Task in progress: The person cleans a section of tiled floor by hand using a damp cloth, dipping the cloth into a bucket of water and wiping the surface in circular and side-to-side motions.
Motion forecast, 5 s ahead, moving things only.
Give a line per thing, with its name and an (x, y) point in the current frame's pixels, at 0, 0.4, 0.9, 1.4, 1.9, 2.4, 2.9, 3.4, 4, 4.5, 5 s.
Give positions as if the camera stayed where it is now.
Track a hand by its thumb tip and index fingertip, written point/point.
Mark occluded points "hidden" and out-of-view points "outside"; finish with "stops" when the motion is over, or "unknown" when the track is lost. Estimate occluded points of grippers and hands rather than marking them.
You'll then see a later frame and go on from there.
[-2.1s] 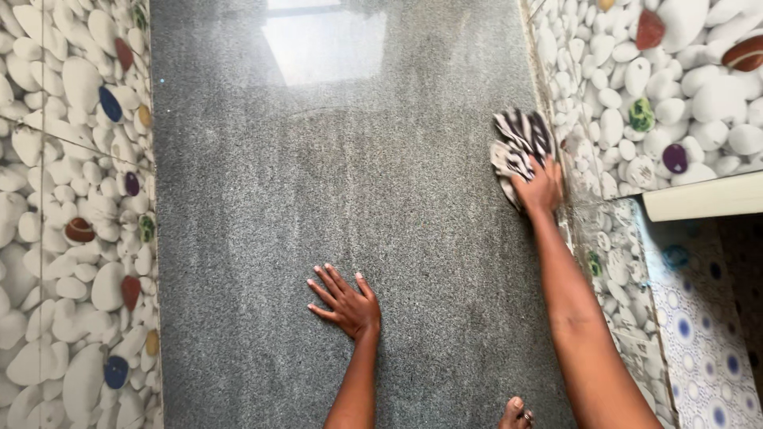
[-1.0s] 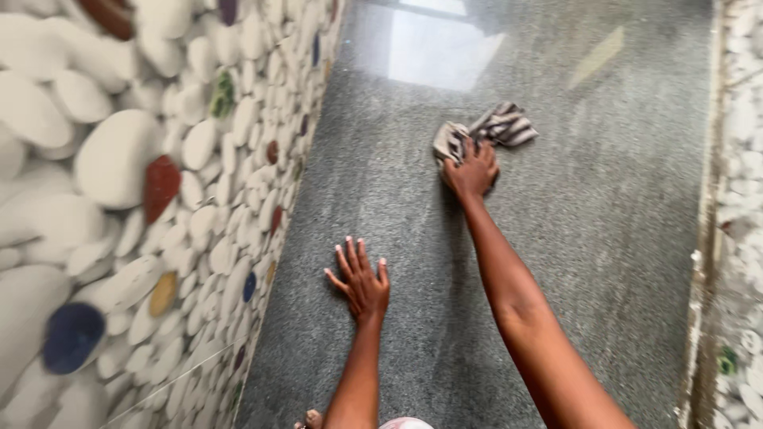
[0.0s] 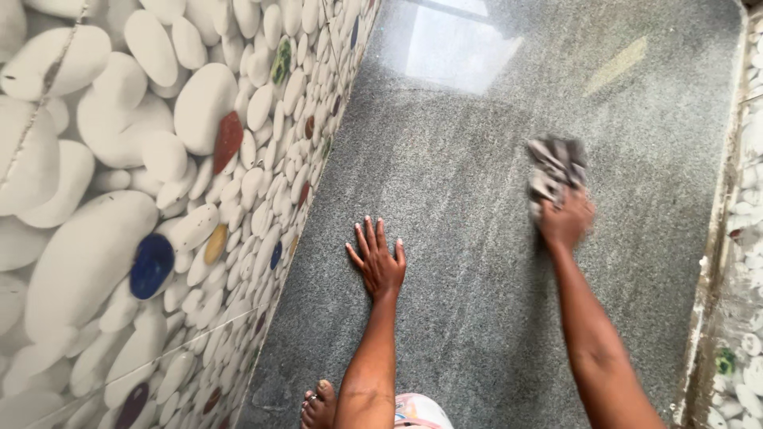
black-and-white striped cloth: (556, 173) (501, 174) (383, 181) (590, 249) (308, 264) (541, 286) (405, 259) (352, 288) (534, 339) (280, 387) (447, 340)
left hand: (398, 242)/(378, 219) (398, 244)/(378, 224) (383, 239)/(373, 234) (367, 242)/(367, 230) (323, 301)/(316, 272) (408, 334)/(389, 302) (349, 324)/(325, 296) (342, 355)/(312, 312) (361, 363)/(327, 319) (328, 375)/(288, 323) (456, 372)/(433, 325)
right hand: (546, 202)/(568, 186) (470, 178)/(485, 167) (403, 215)/(405, 189) (547, 257)/(579, 252) (310, 291)/(313, 271) (525, 316)/(551, 293) (367, 296)/(385, 262) (370, 319)/(367, 295) (485, 364)/(504, 334) (312, 329)/(283, 316) (466, 347)/(460, 331)

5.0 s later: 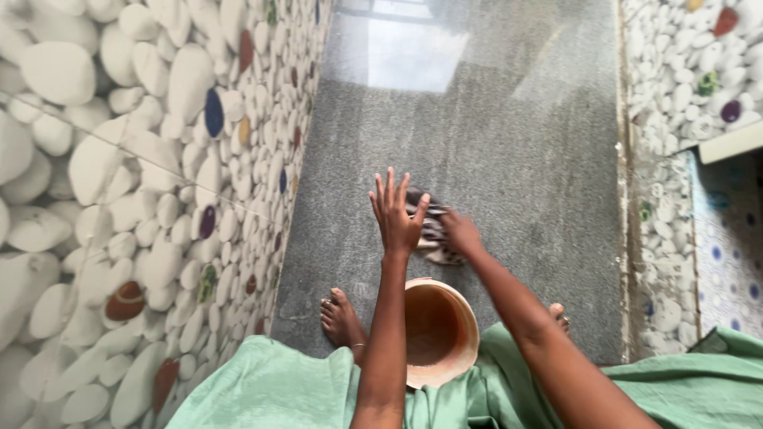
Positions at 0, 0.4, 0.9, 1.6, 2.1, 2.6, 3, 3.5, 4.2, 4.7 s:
black-and-white striped cloth: (432, 228) (526, 241) (436, 251) (594, 262) (424, 252) (601, 227) (452, 189) (591, 179) (451, 148) (605, 150)
left hand: (428, 197)/(406, 175) (485, 233)/(469, 208) (540, 256)/(531, 224) (533, 252)/(522, 220) (522, 246)/(513, 215) (506, 231)/(493, 202) (485, 216)/(482, 191) (477, 223)/(462, 184) (460, 234)/(450, 186) (455, 214)/(445, 167)
right hand: (446, 228)/(440, 218) (523, 252)/(542, 245) (450, 286)/(450, 265) (564, 273)/(586, 261) (457, 266)/(457, 249) (580, 243)/(607, 230) (469, 206)/(454, 204) (579, 200)/(608, 189) (460, 183)/(455, 162) (586, 159)/(617, 158)

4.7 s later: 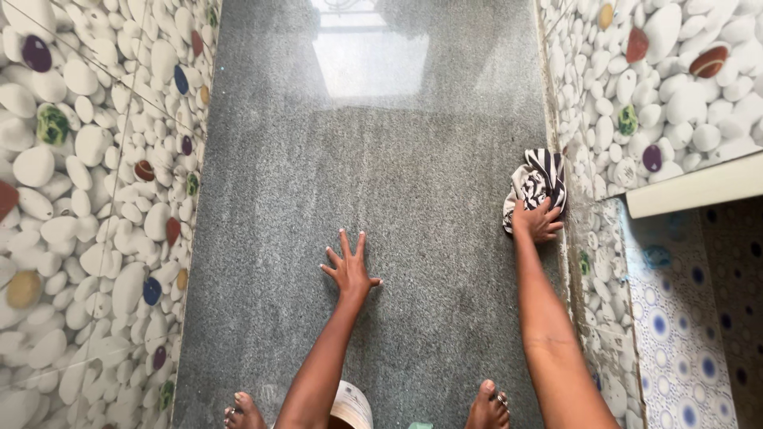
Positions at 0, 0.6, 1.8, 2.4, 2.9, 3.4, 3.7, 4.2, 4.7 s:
black-and-white striped cloth: (536, 188) (355, 174) (497, 302) (408, 363) (438, 345) (414, 319) (416, 335) (400, 341) (398, 336)
left hand: (379, 285)/(361, 234) (374, 285)/(357, 229) (406, 300)/(391, 268) (404, 327)/(412, 316) (385, 299)/(388, 296) (349, 321)/(350, 314) (372, 337)/(368, 310) (389, 340)/(383, 312) (414, 338)/(411, 307)
right hand: (518, 200)/(551, 195) (365, 205)/(352, 183) (452, 326)/(490, 305) (404, 372)/(412, 349) (454, 336)/(462, 324) (451, 354)/(436, 344) (427, 353)/(424, 332) (384, 365)/(382, 336) (390, 357)/(382, 336)

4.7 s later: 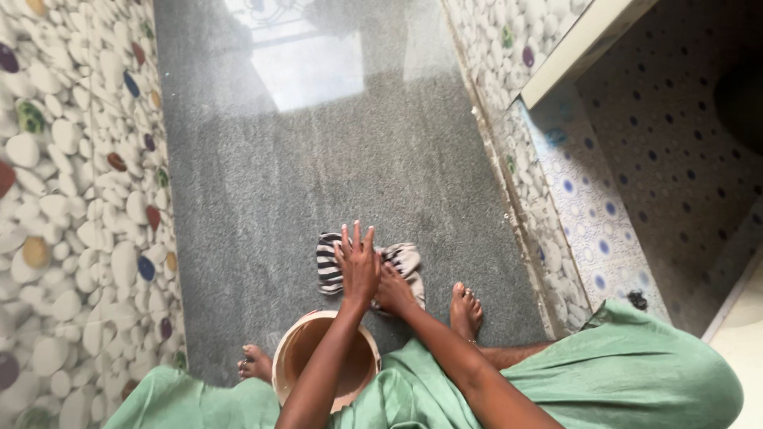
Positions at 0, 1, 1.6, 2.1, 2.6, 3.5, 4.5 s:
black-and-white striped cloth: (372, 267) (327, 267) (481, 182) (338, 184) (451, 131) (352, 144) (445, 143)
left hand: (378, 253)/(369, 227) (372, 238)/(360, 216) (327, 201)/(302, 191) (316, 196)/(297, 188) (321, 196)/(303, 184) stops
right hand: (369, 286)/(359, 271) (339, 284)/(328, 261) (471, 184)/(482, 169) (327, 207)/(322, 193) (441, 139)/(447, 123) (322, 151)/(315, 138) (453, 129)/(466, 120)

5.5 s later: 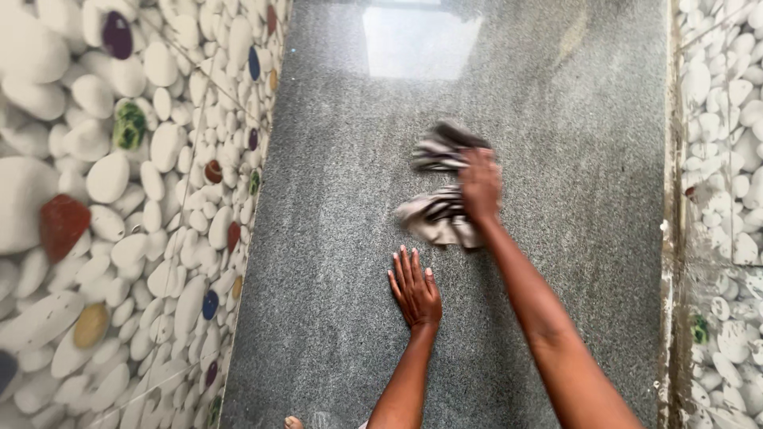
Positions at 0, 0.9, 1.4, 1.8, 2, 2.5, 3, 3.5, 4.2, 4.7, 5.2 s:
black-and-white striped cloth: (448, 186) (419, 162) (313, 156) (310, 202) (310, 210) (306, 175) (340, 162) (479, 183) (313, 209) (480, 206) (294, 198)
left hand: (426, 269)/(412, 249) (336, 263)/(317, 243) (332, 261)/(316, 250) (332, 260)/(321, 258) (333, 262)/(322, 259) (326, 261)/(317, 254) (324, 263)/(310, 243) (330, 267)/(313, 245) (321, 264)/(302, 246) stops
right hand: (466, 167)/(470, 149) (401, 145)/(411, 125) (274, 169)/(269, 144) (282, 232)/(270, 216) (294, 240)/(276, 233) (273, 186)/(267, 170) (320, 149)/(321, 132) (479, 160)/(496, 147) (304, 200)/(297, 183) (482, 198)/(504, 188) (268, 210)/(264, 187)

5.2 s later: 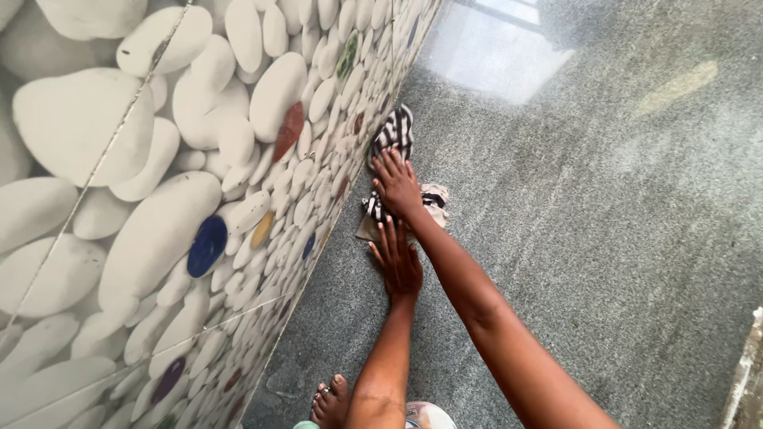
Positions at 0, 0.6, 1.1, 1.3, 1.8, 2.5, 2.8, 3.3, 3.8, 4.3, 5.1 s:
black-and-white striped cloth: (399, 176) (531, 236) (520, 235) (414, 207) (417, 242) (485, 281) (346, 290) (506, 320) (473, 317) (335, 335) (532, 392)
left hand: (413, 244)/(399, 221) (412, 249)/(406, 225) (403, 248)/(390, 225) (373, 258)/(356, 238) (387, 283)/(358, 261) (389, 287)/(363, 269) (371, 299)/(345, 277) (407, 332)/(377, 297) (368, 320)/(338, 290) (390, 334)/(357, 298) (498, 414)/(492, 372)
right hand: (374, 180)/(375, 158) (549, 232)/(557, 216) (496, 226)/(523, 209) (381, 227)/(394, 196) (427, 250)/(435, 221) (464, 281)/(485, 252) (326, 313)/(322, 278) (503, 336)/(525, 309) (446, 317)/(465, 288) (327, 328)/(329, 295) (507, 402)/(512, 368)

